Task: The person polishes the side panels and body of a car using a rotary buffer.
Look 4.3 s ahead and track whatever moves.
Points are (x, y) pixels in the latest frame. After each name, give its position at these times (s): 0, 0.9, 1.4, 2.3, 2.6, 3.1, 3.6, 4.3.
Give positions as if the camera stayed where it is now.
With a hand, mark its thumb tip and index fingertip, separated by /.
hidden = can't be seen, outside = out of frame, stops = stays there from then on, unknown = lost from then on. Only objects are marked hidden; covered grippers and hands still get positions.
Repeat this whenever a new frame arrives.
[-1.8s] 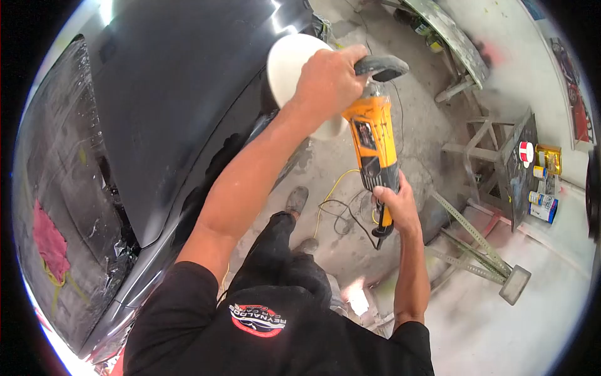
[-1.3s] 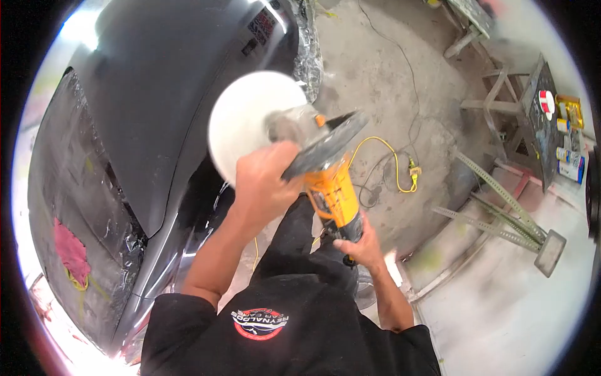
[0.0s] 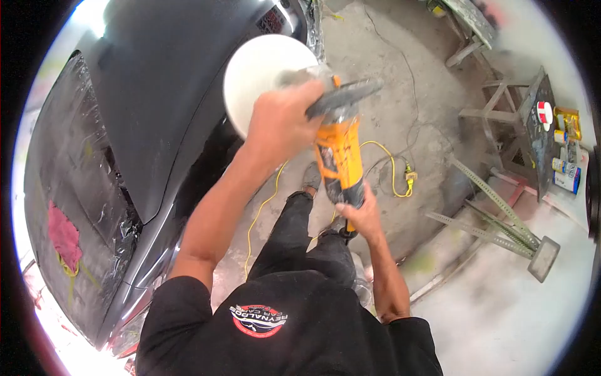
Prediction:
orange rotary buffer with white pad: (332, 127) (361, 98) (330, 89) (330, 79) (332, 27) (252, 163) (241, 222) (325, 117)
left hand: (316, 113)/(316, 97) (359, 64)/(355, 52) (302, 54)/(289, 45) (295, 59)/(280, 55) (307, 1)/outside (207, 192)/(188, 181) (203, 260)/(194, 258) (294, 106)/(284, 100)
right hand: (337, 206)/(350, 177) (367, 173)/(371, 157) (361, 170)/(368, 145) (382, 171)/(390, 141) (389, 101)/(391, 89) (334, 228)/(344, 176) (313, 269)/(320, 215) (364, 197)/(371, 176)

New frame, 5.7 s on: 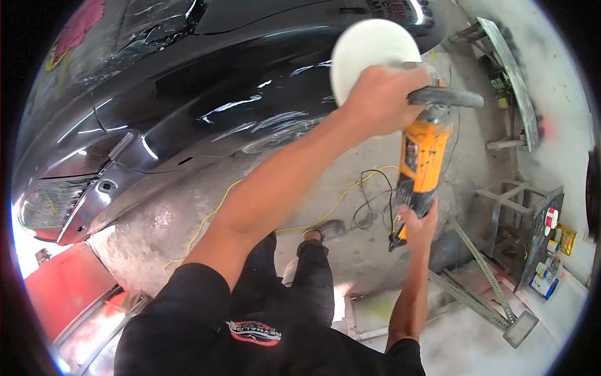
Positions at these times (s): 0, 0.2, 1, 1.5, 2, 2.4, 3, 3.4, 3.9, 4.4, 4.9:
orange rotary buffer with white pad: (424, 127) (355, 144) (350, 142) (316, 128) (142, 163) (251, 159) (251, 178) (188, 191) (214, 190) (166, 189) (129, 208)
left hand: (423, 101)/(422, 89) (315, 141)/(319, 127) (304, 136)/(301, 126) (243, 132)/(232, 122) (87, 206)/(71, 196) (178, 190)/(169, 176) (197, 214)/(185, 207) (129, 233)/(120, 227) (164, 226)/(149, 220) (116, 224)/(101, 220) (87, 256)/(80, 237)
right hand: (403, 208)/(419, 189) (347, 236)/(376, 203) (338, 234)/(372, 202) (346, 254)/(384, 208) (226, 272)/(263, 198) (291, 244)/(328, 199) (279, 244)/(315, 212) (228, 249)/(257, 221) (238, 251)/(272, 226) (206, 261)/(239, 231) (186, 275)/(209, 236)

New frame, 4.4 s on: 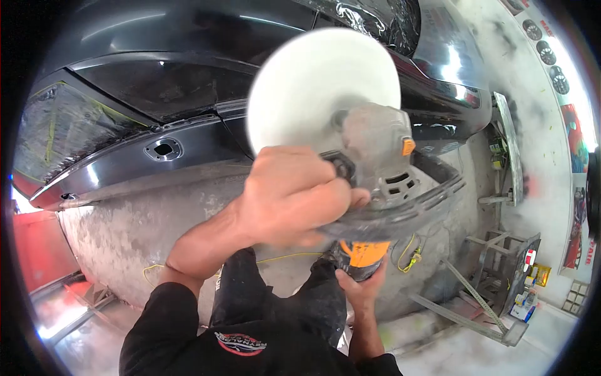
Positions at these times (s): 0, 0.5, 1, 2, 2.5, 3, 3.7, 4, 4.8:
orange rotary buffer with white pad: (376, 183) (320, 190) (435, 177) (289, 221) (401, 207) (466, 192) (332, 216) (264, 228) (212, 223)
left hand: (349, 206)/(348, 192) (310, 258)/(276, 213) (435, 178)/(438, 171) (273, 248)/(256, 238) (396, 210)/(404, 199) (473, 180)/(478, 175) (311, 231)/(301, 225) (239, 245)/(222, 241) (208, 253)/(197, 253)
right hand: (336, 272)/(376, 241) (320, 288)/(359, 243) (396, 253)/(422, 230) (290, 279)/(323, 251) (368, 273)/(398, 250) (429, 243)/(441, 232) (307, 275)/(339, 251) (266, 286)/(298, 260) (215, 273)/(238, 246)

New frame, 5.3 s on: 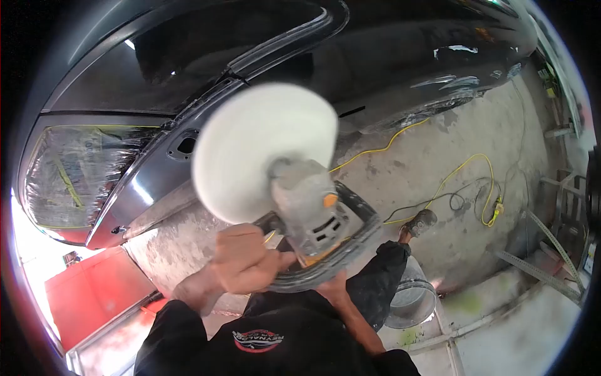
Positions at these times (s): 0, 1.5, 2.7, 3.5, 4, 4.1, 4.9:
orange rotary buffer with white pad: (308, 218) (321, 211) (474, 148) (530, 131) (549, 115) (539, 116) (524, 132)
left hand: (292, 255)/(272, 257) (274, 256)/(247, 250) (494, 171)/(502, 144) (541, 123)/(546, 115) (558, 105)/(562, 95) (549, 111)/(555, 102) (543, 128)/(551, 123)
right hand: (302, 279)/(323, 248) (345, 292)/(386, 248) (452, 247)/(470, 210) (508, 216)/(518, 187) (523, 183)/(528, 169) (512, 196)/(521, 175) (497, 213)/(502, 187)

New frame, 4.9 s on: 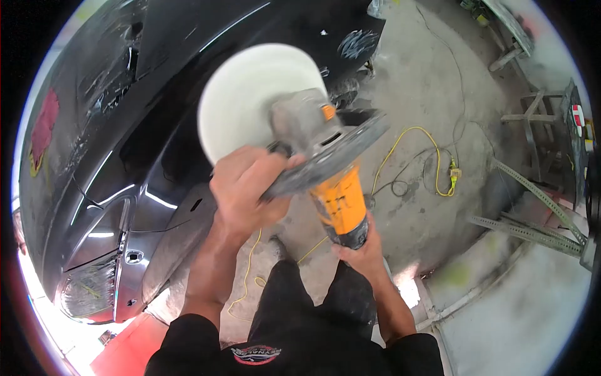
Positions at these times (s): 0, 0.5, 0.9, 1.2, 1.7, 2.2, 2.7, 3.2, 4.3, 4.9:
orange rotary buffer with white pad: (321, 155) (415, 78) (297, 161) (238, 232) (371, 111) (331, 124) (242, 196) (394, 61) (175, 251) (233, 191)
left hand: (290, 169)/(286, 161) (414, 48)/(418, 30) (265, 184)/(254, 185) (216, 274)/(202, 270) (355, 104)/(354, 93) (280, 150)/(272, 129) (190, 248)/(177, 246) (362, 47)/(349, 34) (140, 321)/(132, 294) (168, 219)/(156, 223)
right hand: (332, 247)/(354, 207) (398, 167)/(410, 144) (321, 246)/(345, 201) (288, 284)/(302, 240) (368, 212)/(388, 179) (366, 236)/(393, 186) (331, 278)/(351, 211) (418, 174)/(435, 137) (243, 302)/(257, 260) (287, 270)/(316, 226)

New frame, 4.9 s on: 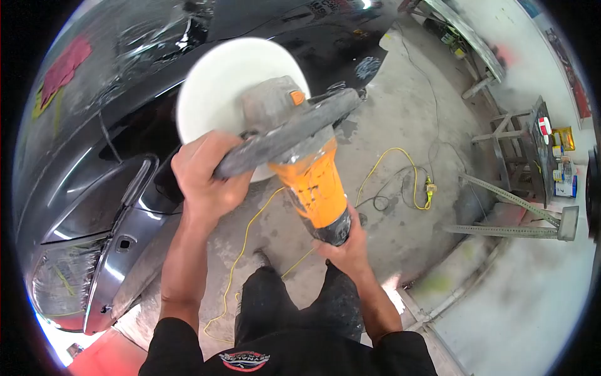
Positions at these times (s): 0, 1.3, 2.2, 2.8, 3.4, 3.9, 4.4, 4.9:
orange rotary buffer with white pad: (296, 149) (433, 67) outside outside outside (420, 15) (437, 4) (401, 27)
left hand: (248, 150)/(238, 149) (437, 45)/(438, 39) outside outside outside outside outside (377, 15)/(373, 1)
right hand: (317, 242)/(343, 201) (449, 139)/(448, 126) (466, 21)/(461, 26) (475, 27)/(469, 34) (472, 55)/(461, 47) (480, 81)/(466, 68) (470, 51)/(467, 50) (458, 107)/(451, 76)

